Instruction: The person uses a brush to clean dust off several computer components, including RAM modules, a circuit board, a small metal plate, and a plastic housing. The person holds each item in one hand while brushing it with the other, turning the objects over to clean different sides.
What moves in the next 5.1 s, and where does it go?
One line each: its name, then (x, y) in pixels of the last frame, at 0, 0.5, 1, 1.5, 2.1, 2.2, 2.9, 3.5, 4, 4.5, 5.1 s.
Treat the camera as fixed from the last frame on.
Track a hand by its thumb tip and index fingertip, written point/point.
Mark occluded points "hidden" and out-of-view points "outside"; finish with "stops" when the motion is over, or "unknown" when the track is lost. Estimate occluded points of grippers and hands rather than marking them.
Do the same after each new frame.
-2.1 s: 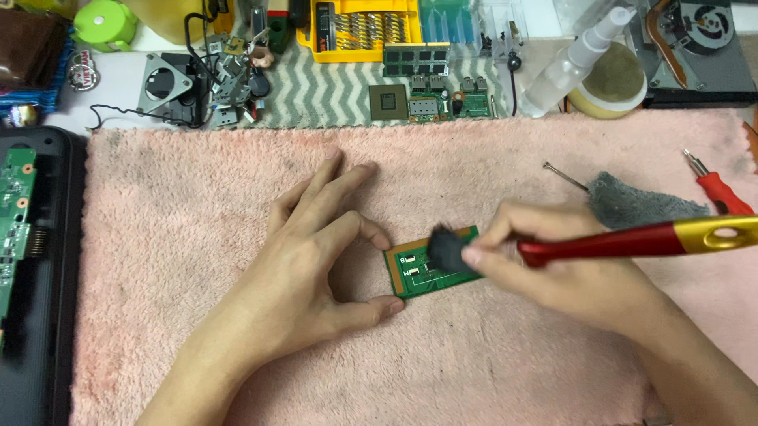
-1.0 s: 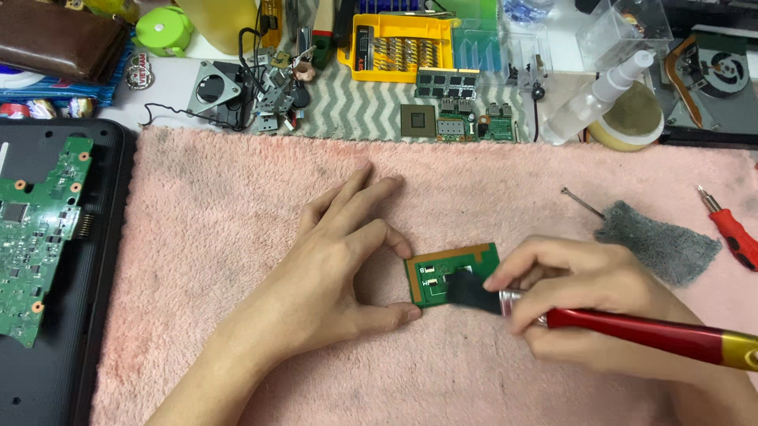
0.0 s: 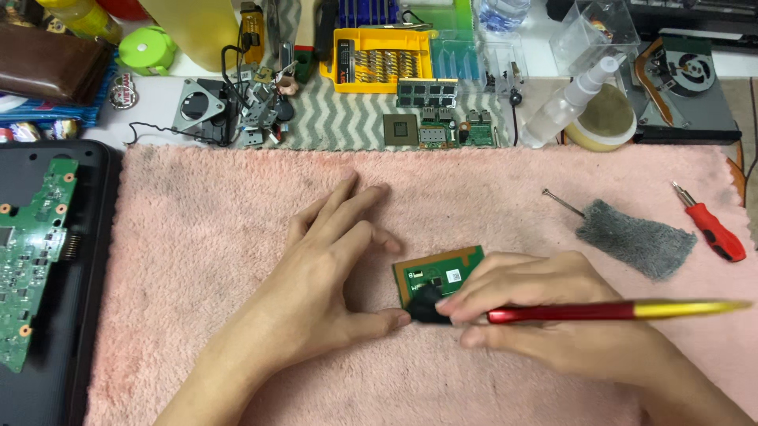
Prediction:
red and gold handled brush: (563, 312) (520, 348) (511, 364) (514, 361) (537, 362) (563, 365) (558, 340) (624, 341) (640, 281) (670, 242) (639, 257)
small green circuit board: (439, 278) (440, 279) (444, 280) (440, 281) (443, 280) (442, 279) (441, 280) (448, 279) (451, 287) (441, 243) (441, 252)
left hand: (400, 327)/(395, 255) (394, 324)/(397, 246) (402, 323)/(402, 249) (406, 331)/(401, 257) (407, 332)/(395, 264) (407, 331)/(393, 265) (409, 328)/(401, 251) (415, 328)/(413, 251) (438, 328)/(435, 270) (409, 272)/(415, 239) (400, 280)/(412, 248)
right hand: (458, 344)/(452, 321) (449, 334)/(417, 314) (450, 338)/(422, 330) (467, 342)/(423, 333) (482, 349)/(444, 330) (486, 378)/(456, 348) (504, 339)/(460, 306) (553, 353)/(516, 335) (546, 276)/(529, 251) (575, 226)/(566, 208) (541, 250)/(528, 228)

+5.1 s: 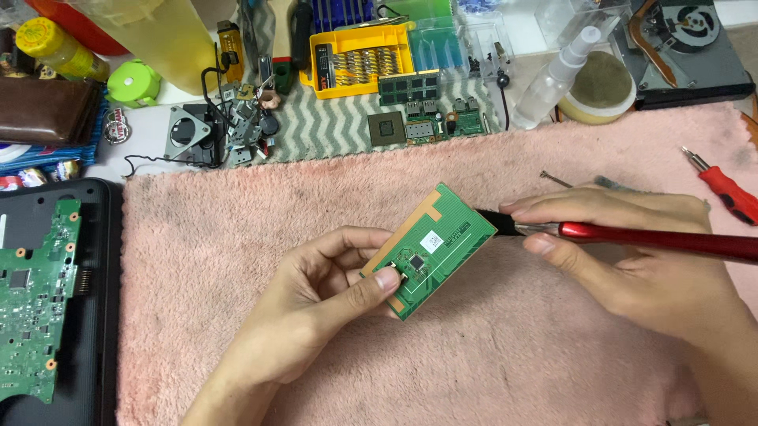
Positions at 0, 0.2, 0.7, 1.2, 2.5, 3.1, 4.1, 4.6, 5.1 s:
red and gold handled brush: (634, 237) (637, 249) (627, 263) (654, 218) (629, 259) (563, 368) (562, 349) (628, 293) (651, 258)
small green circuit board: (430, 250) (427, 246) (447, 266) (394, 231) (411, 251) (405, 246) (421, 244) (401, 237) (395, 240)
left hand: (390, 282)/(402, 248) (391, 279)/(405, 236) (414, 279)/(435, 308) (328, 231)/(419, 218) (333, 216)/(439, 228) (366, 236)/(428, 227) (374, 239)/(447, 237) (371, 233)/(434, 230) (360, 236)/(424, 229)
right hand: (532, 239)/(518, 217) (523, 260)/(513, 237) (518, 308)/(491, 229) (583, 237)/(562, 212) (554, 253)/(534, 222) (472, 367)/(455, 347) (455, 346)/(447, 335) (536, 307)/(519, 302) (589, 279)/(580, 267)

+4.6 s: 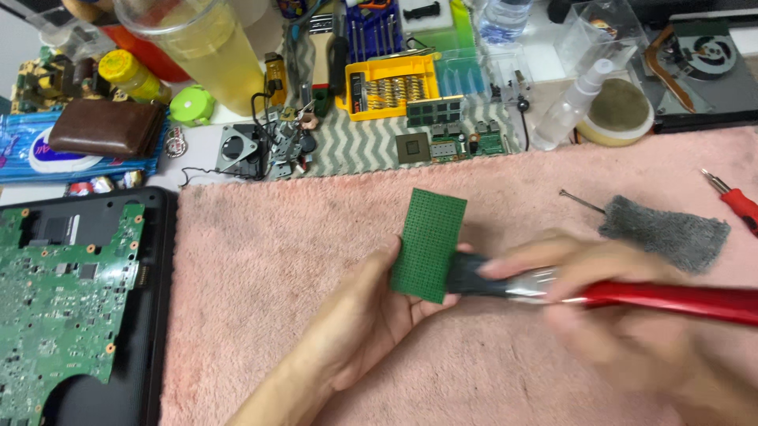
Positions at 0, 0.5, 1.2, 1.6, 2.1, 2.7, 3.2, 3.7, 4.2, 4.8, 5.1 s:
red and gold handled brush: (640, 295) (662, 265) (665, 256) (681, 218) (696, 205) (636, 207) (638, 213) (640, 209) (614, 214) (623, 208) (633, 209)
small green circuit board: (428, 245) (423, 247) (453, 269) (467, 291) (448, 273) (360, 145) (364, 145) (363, 145) (353, 147) stops
left hand: (401, 239)/(459, 239) (391, 241)/(450, 237) (428, 270)/(442, 216) (440, 297)/(469, 235) (428, 281)/(434, 216) (357, 175)/(316, 77) (344, 171)/(367, 62) (344, 170)/(361, 60) (219, 186)/(194, 49) (252, 152)/(207, 100) (260, 154)/(214, 123)
right hand: (554, 307)/(538, 303) (605, 284)/(596, 273) (590, 273)/(579, 252) (603, 215)/(588, 215) (616, 193)/(608, 191) (555, 224)/(548, 220) (550, 233)/(543, 233) (547, 230)/(540, 233) (549, 219)/(545, 220) (548, 221)/(542, 224) (549, 226)/(541, 229)

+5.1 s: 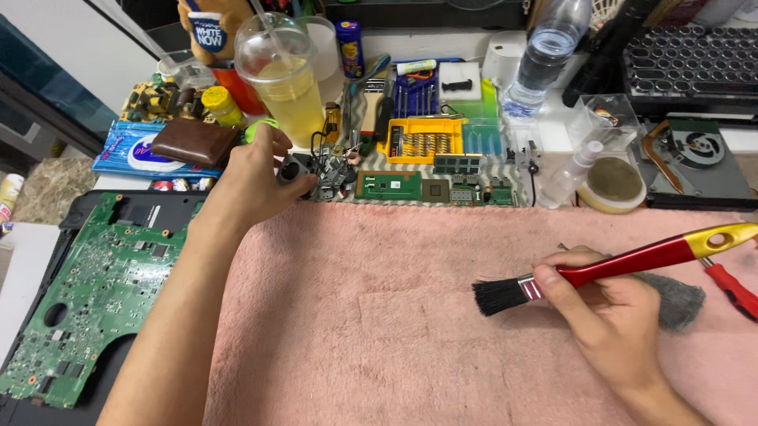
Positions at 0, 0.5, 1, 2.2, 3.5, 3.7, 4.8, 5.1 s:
red and gold handled brush: (616, 266) (614, 268) (649, 263) (576, 302) (560, 330) (553, 320) (622, 277) (610, 285)
triangular metal plate: (290, 170) (268, 154) (479, 315) (453, 309) (454, 307) (454, 308) (442, 279) (450, 311)
left hand: (313, 182)/(283, 153) (288, 176)/(247, 131) (480, 363)/(462, 278) (447, 348)/(432, 272) (445, 347)/(432, 273) (445, 347)/(434, 275) (432, 295)/(443, 263) (443, 347)/(450, 266)
right hand: (546, 271)/(539, 274) (549, 271)/(543, 273) (592, 247)/(588, 249) (505, 298)/(503, 298) (480, 329)/(472, 315) (477, 327)/(475, 323) (560, 256)/(557, 252) (551, 270)/(541, 267)

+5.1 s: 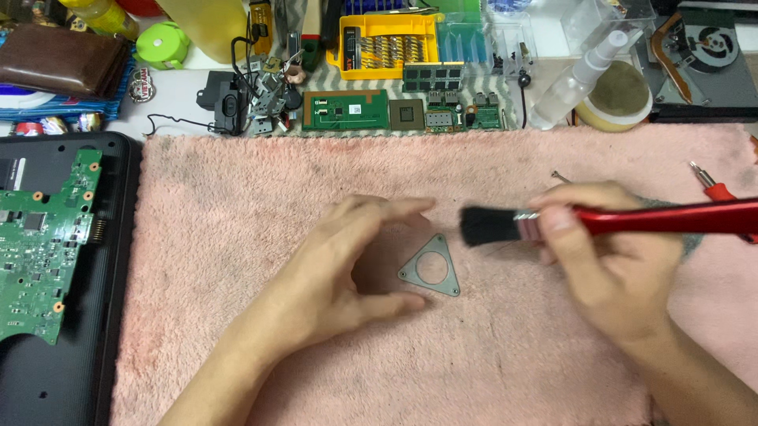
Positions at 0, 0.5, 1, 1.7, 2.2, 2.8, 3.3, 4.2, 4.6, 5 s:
red and gold handled brush: (628, 221) (576, 253) (572, 274) (552, 261) (522, 271) (543, 219) (632, 176) (624, 186) (642, 182) (663, 176)
triangular metal plate: (431, 267) (429, 268) (426, 268) (424, 271) (424, 273) (430, 270) (441, 260) (442, 247) stops
left hand: (423, 310)/(430, 211) (410, 288)/(417, 211) (411, 290)/(417, 230) (389, 300)/(379, 269) (385, 303)/(378, 259) (402, 295)/(396, 277) (414, 276)/(398, 260) (259, 118)/(266, 82) (262, 100)/(264, 100) (276, 110)/(289, 81)
right hand: (555, 206)/(539, 203) (478, 259)/(475, 259) (484, 278)/(481, 280) (468, 280)/(467, 282) (431, 282)/(425, 273) (474, 252)/(473, 258) (562, 180)/(544, 202) (567, 180)/(549, 206) (575, 175)/(557, 196) (576, 183)/(552, 200)

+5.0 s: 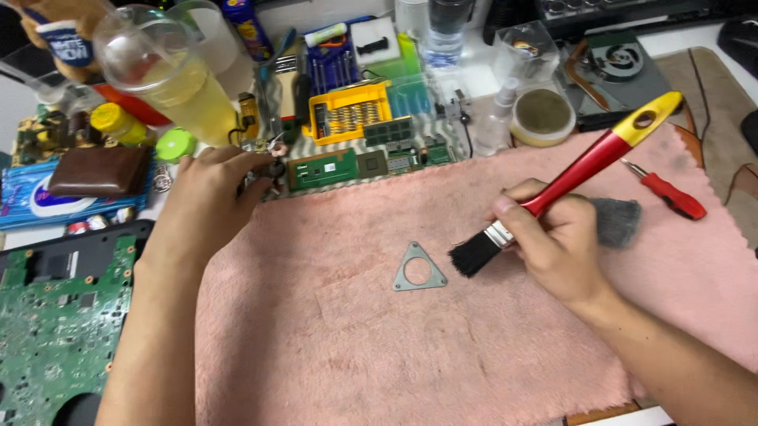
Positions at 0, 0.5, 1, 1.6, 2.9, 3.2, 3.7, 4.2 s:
red and gold handled brush: (566, 183) (561, 186) (445, 192) (300, 159) (264, 141) (270, 157) (380, 219) (409, 221)
small metal hinge bracket: hidden (198, 175) (380, 293) (371, 295) stops
long perforated metal hinge bracket: hidden hidden hidden hidden (234, 257) (225, 269) (379, 299) (396, 297)
black plastic speaker housing with wires: (224, 181) (224, 181) (224, 181) (224, 181) (195, 219) (194, 233) (194, 233) (169, 226)
left hand: (264, 183)/(272, 158) (211, 149)/(217, 140) (364, 282)/(366, 283) (256, 203)/(244, 209) (215, 302)/(215, 307) (205, 319)/(190, 366) (276, 311)/(257, 306) (179, 245)/(145, 205)
right hand: (503, 200)/(490, 216) (505, 198)/(494, 216) (424, 215)/(407, 226) (285, 195)/(293, 186) (249, 177)/(254, 178) (242, 187)/(261, 205) (352, 268)/(351, 247) (380, 257)/(381, 246)

